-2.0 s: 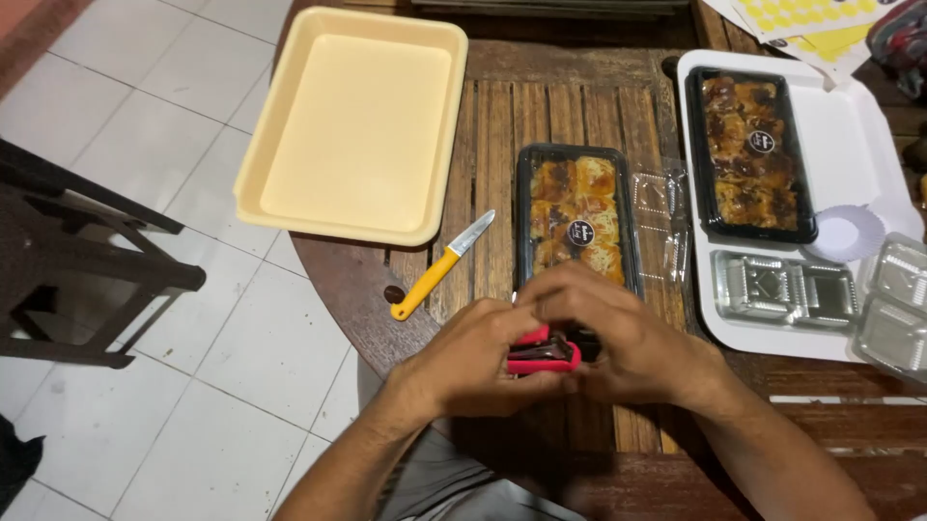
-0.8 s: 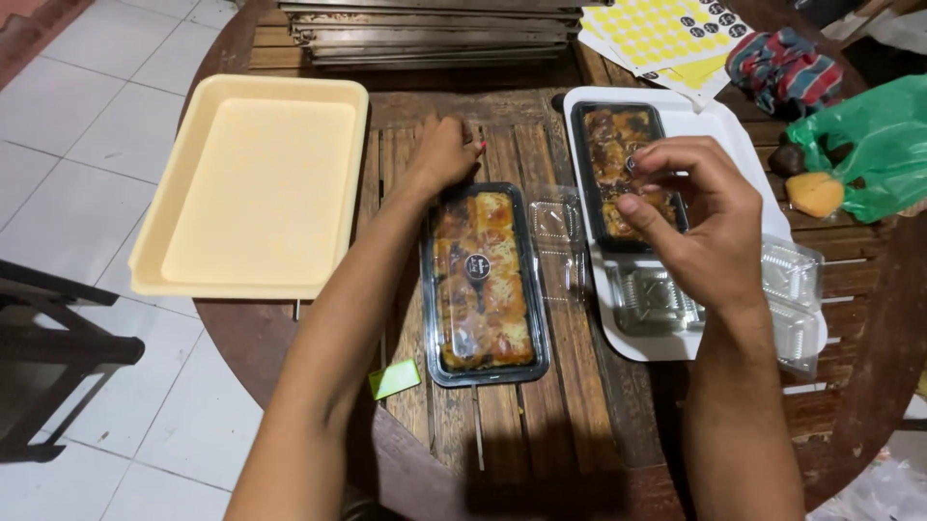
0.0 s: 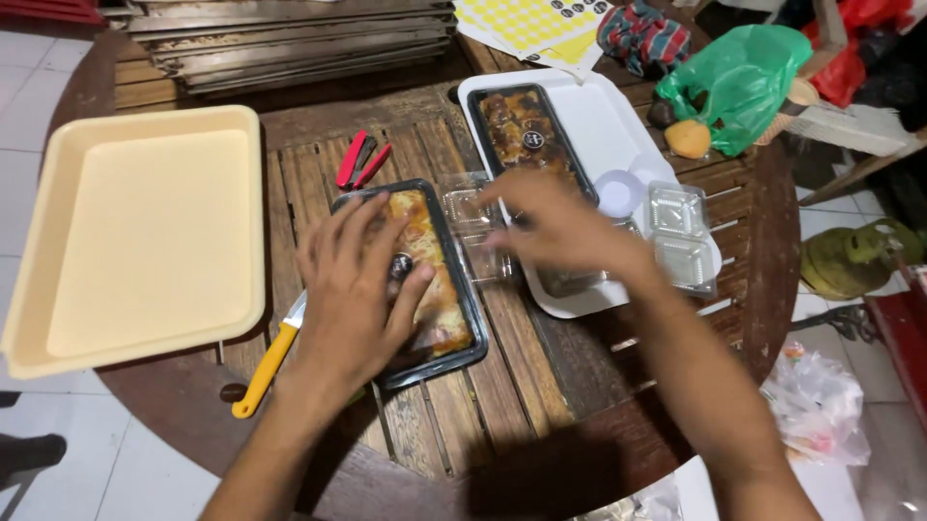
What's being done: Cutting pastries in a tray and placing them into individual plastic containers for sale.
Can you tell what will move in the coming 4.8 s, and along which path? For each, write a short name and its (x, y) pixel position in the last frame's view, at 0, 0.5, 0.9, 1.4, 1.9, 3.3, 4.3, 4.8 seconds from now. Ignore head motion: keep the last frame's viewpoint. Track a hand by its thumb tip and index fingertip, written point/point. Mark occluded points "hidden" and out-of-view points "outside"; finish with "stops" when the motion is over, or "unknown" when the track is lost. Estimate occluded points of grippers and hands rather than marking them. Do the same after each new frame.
yellow-handled knife: (275, 355) (275, 355) (275, 355) (275, 355) (275, 355) hidden (240, 389) (465, 364)
clear plastic lid with sticker: (410, 279) (410, 272) (413, 272) (415, 246) (409, 101) (314, 144) (306, 143) (263, 150)
black tray of pastries: (413, 284) (413, 284) (413, 284) (413, 284) (409, 280) (425, 304) stops
left hand: (430, 269)/(407, 214) (463, 375)/(450, 298) (451, 372)/(432, 305) (432, 324)/(372, 270) (378, 348)/(355, 305) (303, 263)/(247, 242) (308, 227)/(286, 200) (313, 247)/(310, 242)
right hand: (482, 247)/(467, 211) (501, 201)/(525, 153) (507, 204)/(525, 153) (494, 257)/(474, 195) (425, 85)/(426, 81) (351, 151)/(346, 146) (250, 358)/(269, 376) (468, 381)/(404, 373)

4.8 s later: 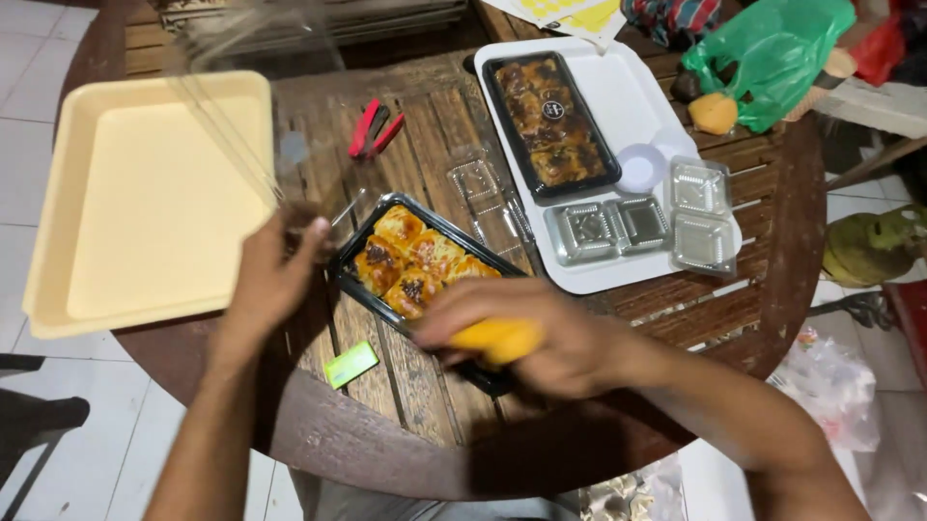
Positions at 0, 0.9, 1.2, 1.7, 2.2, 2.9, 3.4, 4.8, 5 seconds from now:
yellow-handled knife: (478, 336) (522, 280) (527, 278) (551, 307) (544, 323) (550, 336) (450, 254) (418, 254) (414, 255)
clear plastic lid with sticker: (275, 123) (295, 131) (301, 129) (307, 137) (342, 139) (364, 141) (385, 137) (385, 120) (383, 122)
black tray of pastries: (432, 287) (449, 294) stops
left hand: (325, 220)/(322, 217) (328, 222)/(348, 231) (326, 214)/(339, 215) (329, 217)/(337, 211) (340, 228)/(343, 221) (354, 231)/(348, 220) (353, 226)/(349, 223) (355, 228)/(350, 233) (354, 228)/(350, 234)
right hand: (481, 352)/(417, 343) (517, 286)/(525, 268) (530, 294)/(531, 267) (550, 320)/(564, 307) (541, 335)/(551, 323) (541, 338)/(563, 342) (443, 258)/(466, 258) (412, 256)/(429, 253) (409, 259)/(426, 256)

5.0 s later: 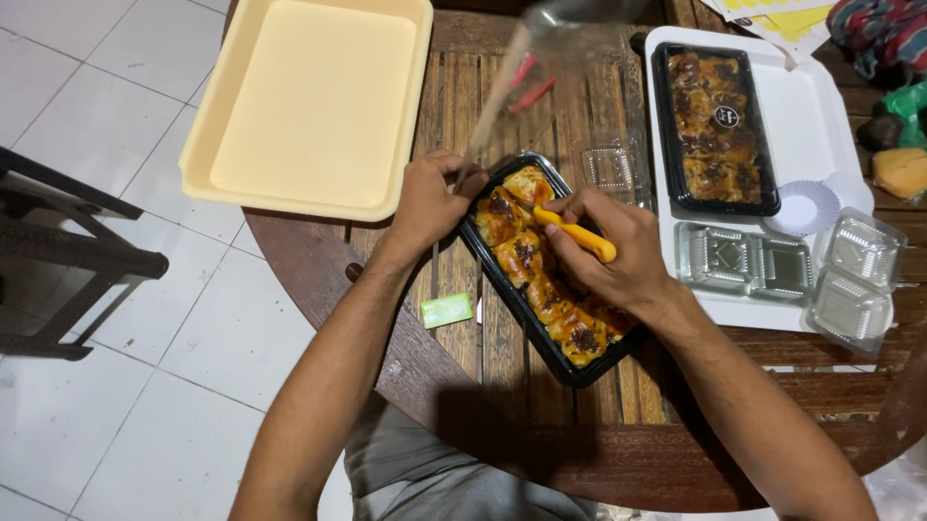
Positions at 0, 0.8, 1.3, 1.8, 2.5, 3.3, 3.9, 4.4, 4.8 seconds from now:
yellow-handled knife: (558, 224) (561, 233) (572, 249) (585, 265) (593, 269) (609, 273) (609, 249) (601, 251) (595, 275)
clear plastic lid with sticker: (558, 75) (545, 73) (544, 74) (545, 89) (550, 82) (556, 79) (616, 61) (611, 52) (608, 58)
left hand: (487, 178)/(480, 182) (487, 178)/(483, 180) (488, 178)/(484, 178) (488, 180)/(483, 180) (491, 173)/(474, 186) (497, 175)/(492, 176) (521, 145)/(510, 146) (519, 151)/(508, 149) (519, 154)/(506, 154)
right hand: (550, 227)/(570, 230) (550, 234)/(569, 237) (568, 250)/(584, 256) (579, 265)/(599, 269) (585, 270)/(605, 281) (595, 270)/(619, 290) (594, 251)/(601, 250) (586, 253)/(596, 253) (582, 293)/(593, 267)

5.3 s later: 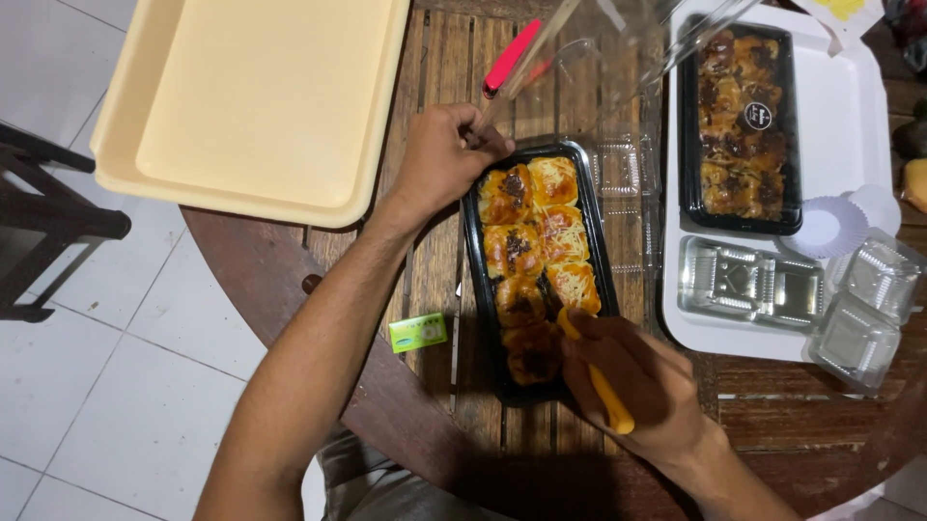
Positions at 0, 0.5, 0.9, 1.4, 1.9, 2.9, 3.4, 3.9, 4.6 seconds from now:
yellow-handled knife: (582, 355) (592, 371) (599, 390) (609, 417) (620, 445) (657, 398) (719, 405) (639, 322) (622, 313)
clear plastic lid with sticker: (608, 51) (590, 65) (586, 64) (575, 69) (578, 69) (580, 76) (580, 73) (601, 74) (601, 68)
right hand: (569, 347)/(582, 352) (575, 367)/(587, 370) (583, 389)/(596, 393) (586, 415)/(596, 417) (598, 446)/(614, 447) (643, 392)/(667, 406) (696, 435)/(707, 410) (637, 350)/(648, 332) (620, 339)/(626, 319)

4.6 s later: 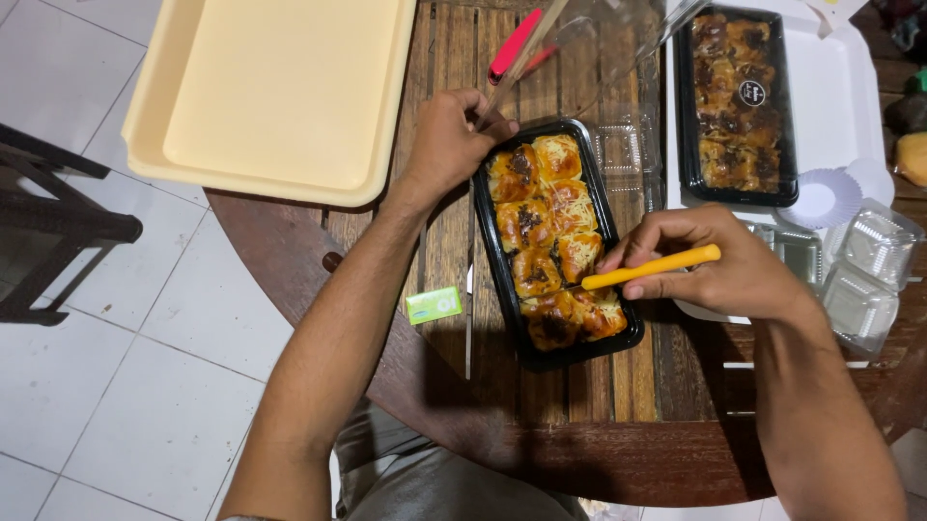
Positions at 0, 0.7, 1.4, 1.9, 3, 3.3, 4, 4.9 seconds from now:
yellow-handled knife: (629, 272) (623, 276) (631, 280) (635, 271) (627, 273) (630, 270) (638, 264) (650, 263)
clear plastic lid with sticker: (601, 46) (651, 128) (602, 36) (592, 34) (584, 35) (607, 37) (662, 62) (658, 41)
right hand: (627, 297)/(632, 277) (621, 296)/(626, 283) (630, 312)/(631, 293) (629, 296)/(632, 280) (621, 298)/(622, 287) (624, 294)/(628, 285) (635, 289)/(635, 273) (644, 285)/(650, 273)

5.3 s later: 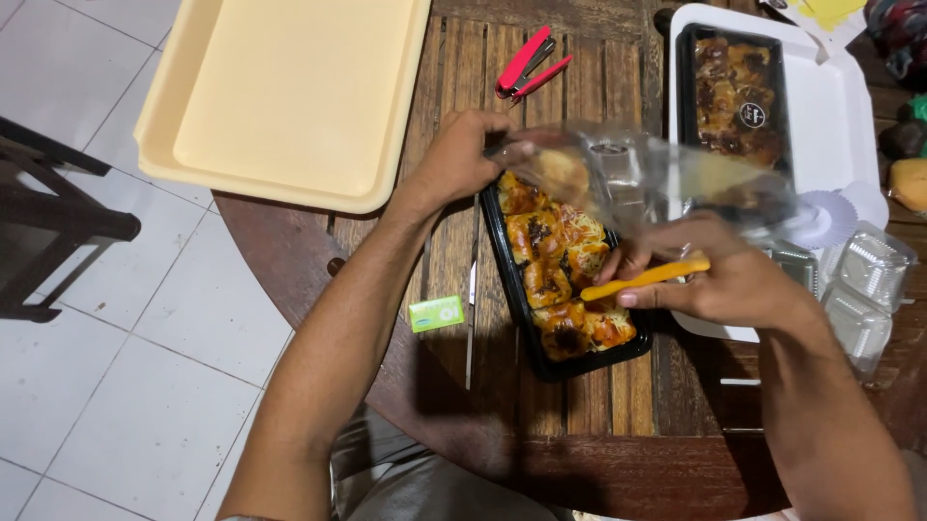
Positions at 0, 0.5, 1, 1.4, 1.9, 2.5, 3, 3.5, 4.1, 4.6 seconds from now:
yellow-handled knife: (627, 282) (642, 280) (651, 275) (657, 280) (672, 279) (680, 278) (687, 281) (693, 292) (695, 293) (676, 296)
clear plastic lid with sticker: (652, 177) (673, 89) (674, 88) (670, 124) (669, 152) (667, 152) (667, 143) (666, 150) (669, 139) (669, 134)
right hand: (626, 302)/(626, 290) (642, 299)/(652, 290) (651, 296)/(655, 282) (659, 300)/(667, 287) (673, 303)/(679, 287) (681, 302)/(684, 285) (685, 305)/(688, 290) (690, 318)/(695, 301) (694, 315)/(699, 306) (677, 297)/(678, 306)

